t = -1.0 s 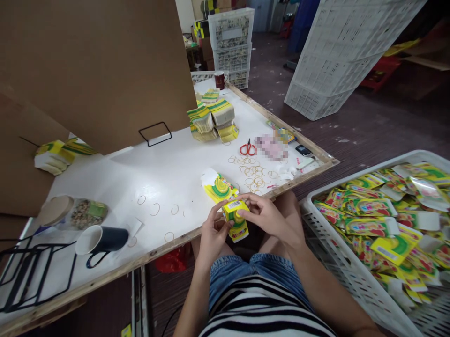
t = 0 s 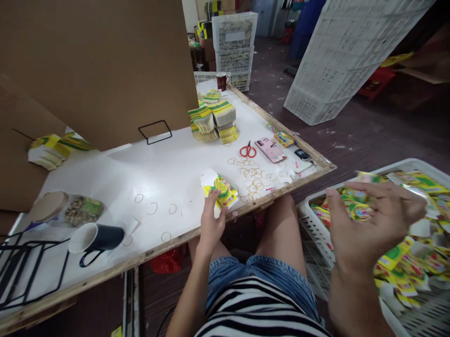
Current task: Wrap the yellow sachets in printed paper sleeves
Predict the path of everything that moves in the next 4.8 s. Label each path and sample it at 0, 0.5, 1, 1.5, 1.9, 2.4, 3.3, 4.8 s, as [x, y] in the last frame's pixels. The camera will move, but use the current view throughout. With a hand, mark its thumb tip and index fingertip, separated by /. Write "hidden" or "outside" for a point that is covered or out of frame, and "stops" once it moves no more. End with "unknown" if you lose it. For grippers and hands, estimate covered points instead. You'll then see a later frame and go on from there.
yellow printed paper sleeve: [220, 190] [223, 190] [235, 206] [236, 204] [245, 219] [248, 220] [244, 219] hidden
left hand: [228, 207]/[224, 192] [227, 210]/[226, 197] [217, 210]/[216, 201] [226, 204]/[215, 193] [237, 224]/[229, 203] [240, 224]/[234, 205] [241, 222]/[233, 201] [230, 208]/[225, 195]
right hand: [317, 190]/[328, 188] [233, 191]/[233, 189] [238, 203]/[237, 198] [235, 205]/[237, 208] [243, 212]/[239, 201] [250, 206]/[242, 205] [242, 213]/[240, 199] [243, 193]/[242, 189]

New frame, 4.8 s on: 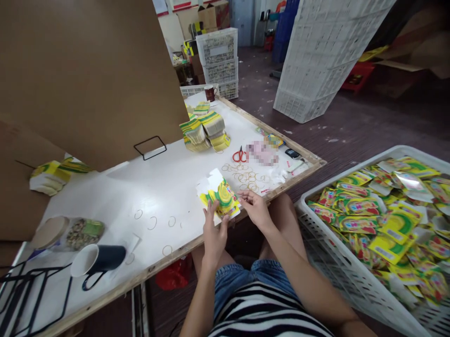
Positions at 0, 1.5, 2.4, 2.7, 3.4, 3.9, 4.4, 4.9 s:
yellow printed paper sleeve: [223, 196] [236, 238] [235, 232] [234, 230] hidden hidden hidden hidden
yellow printed paper sleeve: hidden [214, 198] [214, 198] [214, 198] [221, 197] [226, 201] [225, 215] [234, 230]
left hand: [226, 215]/[220, 203] [233, 236]/[226, 218] [234, 230]/[228, 210] [233, 229]/[227, 210] [225, 214]/[221, 199] [217, 211]/[216, 200] [220, 211]/[220, 205] [232, 228]/[224, 210]
right hand: [238, 199]/[237, 194] [238, 217]/[237, 217] [239, 223]/[235, 208] [239, 219]/[234, 208] [267, 199]/[268, 193] [238, 198]/[239, 195] [230, 213]/[232, 215] [236, 214]/[232, 209]

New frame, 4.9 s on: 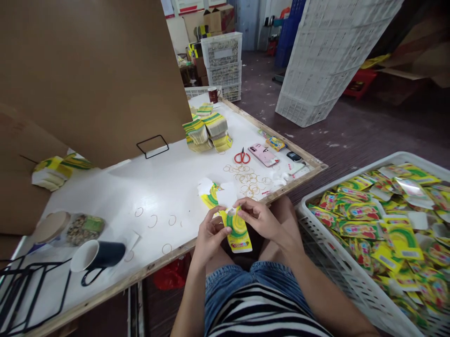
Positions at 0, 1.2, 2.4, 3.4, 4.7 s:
yellow printed paper sleeve: [210, 194] [210, 194] [223, 208] [222, 221] [234, 223]
left hand: [233, 228]/[225, 209] [236, 225]/[227, 206] [216, 211]/[222, 202] [221, 220]/[222, 209] [233, 224]/[227, 208]
right hand: [238, 213]/[234, 208] [238, 215]/[234, 206] [235, 207]/[238, 203] [230, 221]/[231, 218] [239, 212]/[234, 206]

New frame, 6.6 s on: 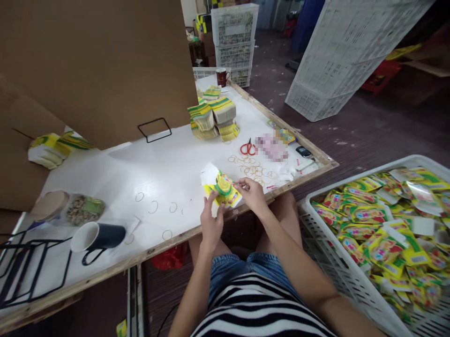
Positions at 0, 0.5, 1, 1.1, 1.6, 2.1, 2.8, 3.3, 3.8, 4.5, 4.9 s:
yellow printed paper sleeve: [223, 187] [225, 205] [230, 202] [229, 202] [241, 222] [241, 215] [248, 221] [247, 219] hidden hidden hidden
yellow printed paper sleeve: hidden hidden hidden hidden [221, 187] [221, 187] [221, 187] [221, 187] [220, 187] [222, 202] [223, 209]
left hand: [222, 205]/[220, 194] [216, 206]/[223, 197] [228, 206]/[211, 189] [230, 210]/[213, 189] [237, 222]/[224, 194] [239, 217]/[233, 198] [243, 219]/[236, 200] [247, 218]/[240, 201] [227, 205]/[226, 193] [213, 205]/[220, 197] [218, 204]/[218, 198]
right hand: [235, 186]/[234, 184] [235, 205]/[235, 202] [235, 206]/[237, 200] [235, 208]/[236, 192] [242, 199]/[237, 193] [243, 208]/[237, 195] [247, 202]/[243, 200] [246, 206]/[244, 204] [290, 188]/[287, 187] [232, 202]/[233, 198] [227, 209]/[228, 206]

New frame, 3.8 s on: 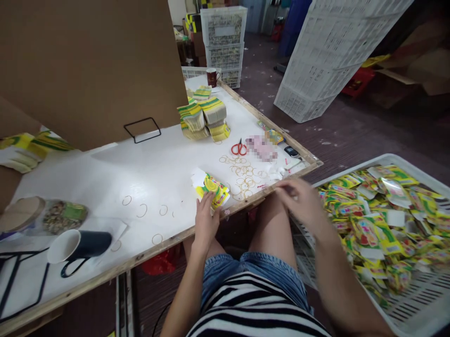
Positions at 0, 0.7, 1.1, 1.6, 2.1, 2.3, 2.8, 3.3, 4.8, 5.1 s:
yellow printed paper sleeve: [211, 189] [212, 204] [213, 211] [219, 213] [229, 228] [228, 224] [226, 218] [225, 223] hidden hidden
yellow printed paper sleeve: hidden hidden hidden hidden [207, 190] [207, 190] [207, 190] [207, 190] [213, 207] [214, 212]
left hand: [219, 207]/[218, 194] [204, 207]/[211, 199] [209, 206]/[210, 200] [219, 214]/[202, 197] [226, 224]/[213, 199] [225, 219]/[217, 203] [226, 218]/[218, 201] [225, 220]/[216, 201] [205, 210]/[212, 201] [208, 208]/[211, 202]
right hand: [279, 188]/[276, 187] [223, 203]/[224, 200] [219, 210]/[220, 208] [225, 208]/[224, 192] [230, 202]/[227, 195] [234, 203]/[227, 204] [228, 210]/[225, 198] [229, 210]/[225, 200] [222, 205]/[224, 202] [219, 212]/[221, 210]

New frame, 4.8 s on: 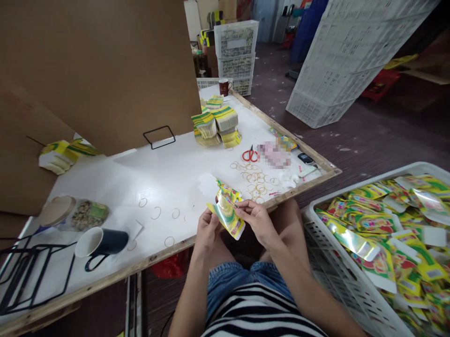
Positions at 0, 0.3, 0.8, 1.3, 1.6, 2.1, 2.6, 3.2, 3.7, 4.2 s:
yellow printed paper sleeve: [227, 211] [228, 216] [234, 220] [241, 234] [240, 229] [240, 231] [297, 217] hidden hidden hidden
left hand: [217, 213]/[224, 206] [221, 212]/[223, 206] [232, 225]/[218, 199] [238, 235]/[225, 206] [237, 228]/[228, 209] [238, 230]/[229, 208] [246, 216]/[236, 196] [233, 206]/[224, 193] [236, 202]/[227, 189] [227, 203]/[222, 189]
right hand: [234, 210]/[236, 207] [232, 216]/[232, 215] [238, 221]/[235, 196] [243, 210]/[237, 203] [242, 216]/[235, 208] [240, 217]/[234, 204] [286, 203]/[277, 198] [335, 205]/[339, 198] [427, 233]/[443, 223] [361, 216]/[369, 209]

